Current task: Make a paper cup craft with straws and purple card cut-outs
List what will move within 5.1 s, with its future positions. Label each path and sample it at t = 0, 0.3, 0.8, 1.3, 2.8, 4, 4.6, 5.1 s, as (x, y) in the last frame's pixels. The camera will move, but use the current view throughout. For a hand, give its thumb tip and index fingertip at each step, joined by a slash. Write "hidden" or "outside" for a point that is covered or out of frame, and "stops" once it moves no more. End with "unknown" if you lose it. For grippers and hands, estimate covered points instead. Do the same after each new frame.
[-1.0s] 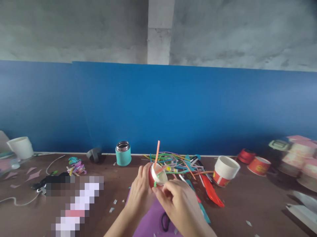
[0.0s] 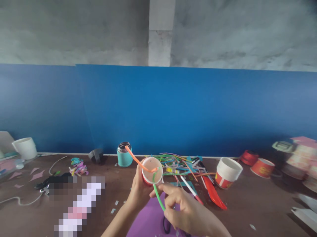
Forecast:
small red paper cup: (151, 172) (155, 175) (162, 184) (161, 184) (159, 185) (161, 190) (158, 187) (163, 196)
green straw: (158, 194) (160, 200) (170, 214) (166, 214) (144, 182) (146, 193) (140, 177) (147, 184)
orange straw: (135, 159) (145, 156) (161, 162) (178, 166) (164, 172) hidden (164, 174) (188, 210)
long wooden stick: (194, 210) (199, 219) (199, 219) (194, 210) (194, 209) hidden (196, 213) (200, 219)
left hand: (159, 180)/(148, 162) (161, 188)/(155, 165) (166, 194)/(165, 172) (167, 196)/(164, 173) (161, 196)/(164, 175) (166, 210)/(168, 178) (157, 195)/(164, 184) (163, 214)/(169, 185)
right hand: (165, 208)/(173, 225) (170, 179)/(170, 178) (172, 172)/(172, 171) (175, 166)/(168, 175) (167, 176)/(167, 181) (166, 180)/(167, 184) (176, 185)/(173, 189) (169, 184)/(167, 187)

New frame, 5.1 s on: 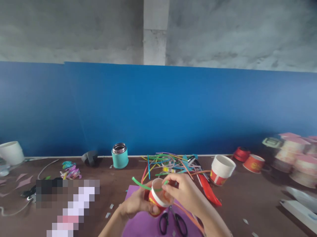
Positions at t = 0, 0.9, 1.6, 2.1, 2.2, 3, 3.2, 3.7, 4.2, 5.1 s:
small red paper cup: (158, 197) (154, 178) (160, 192) (160, 205) (160, 205) (157, 206) (153, 209) (151, 205) (136, 163) (137, 162)
green straw: (142, 186) (133, 176) (138, 169) (142, 172) (142, 173) (149, 178) (146, 179) (143, 181) (130, 156) (131, 158)
orange straw: (184, 210) (176, 163) (162, 164) (154, 176) (154, 175) (157, 176) (155, 177) (149, 174) (134, 152) (139, 155)
long wooden stick: (196, 219) hidden (190, 209) hidden hidden hidden hidden hidden hidden hidden
left hand: (159, 215)/(165, 185) (152, 179)/(154, 166) (142, 169)/(150, 167) unknown
right hand: (164, 185)/(162, 188) (170, 164)/(165, 161) (165, 170)/(164, 180) (159, 174)/(165, 190) (160, 174)/(165, 190) (159, 174)/(165, 190) (156, 177)/(165, 192) (156, 178)/(155, 186) (158, 175)/(156, 174) (160, 176)/(158, 177)

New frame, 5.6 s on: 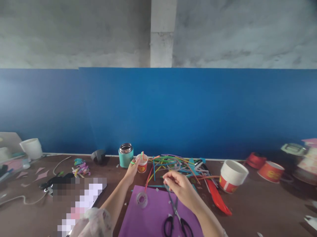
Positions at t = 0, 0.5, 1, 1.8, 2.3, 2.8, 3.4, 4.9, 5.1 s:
black scissors: (175, 215) (175, 215) (175, 215) (175, 215) (175, 215) (175, 215) (183, 211) (188, 205) (188, 205)
left hand: (141, 156)/(142, 155) (142, 156)/(141, 153) (149, 163)/(142, 154) (148, 162)/(146, 154) (147, 164)/(144, 154) (142, 175)/(138, 165) (142, 205)/(149, 192) (140, 204)/(142, 190) (140, 204)/(142, 190)
right hand: (165, 178)/(163, 180) (165, 179)/(163, 181) (149, 155)/(148, 147) (143, 152)/(143, 154) (150, 150)/(148, 147) (170, 187)/(169, 191) (194, 216)/(185, 208) outside outside

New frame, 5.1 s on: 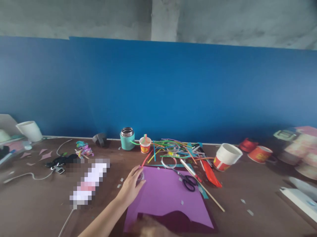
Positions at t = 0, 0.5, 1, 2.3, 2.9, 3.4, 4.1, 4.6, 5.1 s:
small clear tape roll: (140, 176) (140, 175) (147, 195) (145, 194) (143, 192) (147, 193) (147, 198) (149, 195) (149, 195)
white marker with red end: (189, 169) (189, 169) (189, 169) (189, 169) (189, 169) (189, 169) (189, 167) (189, 166) (173, 158)
left hand: (142, 179)/(144, 168) (142, 178)/(144, 167) (148, 207)/(151, 180) (144, 200)/(147, 183) (147, 200)/(147, 182) (146, 200)/(150, 180) (146, 215)/(147, 179) (147, 208)/(150, 181) (146, 205)/(150, 188)
right hand: (137, 235)/(128, 223) (170, 218)/(170, 190) (168, 216)/(168, 191) (159, 161)/(152, 156) (146, 185)/(143, 187) (189, 166)/(185, 166) (182, 155)/(179, 157) (195, 172)/(192, 171) (177, 164)/(176, 165)

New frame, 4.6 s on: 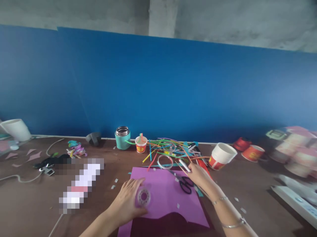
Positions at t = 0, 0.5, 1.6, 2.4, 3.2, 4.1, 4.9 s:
small clear tape roll: (144, 196) (144, 196) (140, 183) (141, 184) (143, 208) stops
white marker with red end: (185, 166) (167, 159) (154, 162) (163, 164) (159, 168) (158, 168) (146, 172)
left hand: (142, 210)/(145, 182) (141, 207)/(145, 190) (140, 192)/(141, 176) (138, 195)/(142, 177) (143, 227)/(147, 199) (141, 221)/(149, 196) outside/(154, 210)
right hand: (191, 171)/(188, 171) (173, 164)/(172, 165) (160, 167)/(159, 169) (164, 166)/(167, 171) (158, 170)/(154, 178) (156, 173)/(158, 185) (158, 171)/(155, 177)

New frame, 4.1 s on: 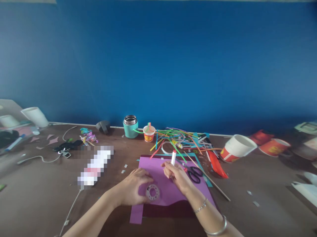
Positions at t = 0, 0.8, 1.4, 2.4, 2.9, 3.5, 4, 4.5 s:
small clear tape roll: (153, 192) (152, 193) (153, 198) (154, 200) (154, 196) stops
white marker with red end: (173, 159) (174, 163) (137, 176) (133, 181) (138, 171) (154, 169) (166, 175) (175, 188)
left hand: (150, 204)/(158, 182) (169, 230)/(162, 195) (162, 214)/(164, 197) (168, 220)/(164, 197) (165, 215)/(163, 194) (170, 219)/(162, 195) (172, 222)/(162, 194) (169, 219)/(161, 192)
right hand: (165, 162)/(167, 173) (168, 160)/(164, 166) (133, 185)/(142, 191) (131, 191)/(138, 193) (134, 179)/(143, 184) (147, 171)/(152, 178) (158, 176)/(161, 183) (163, 185)/(165, 192)

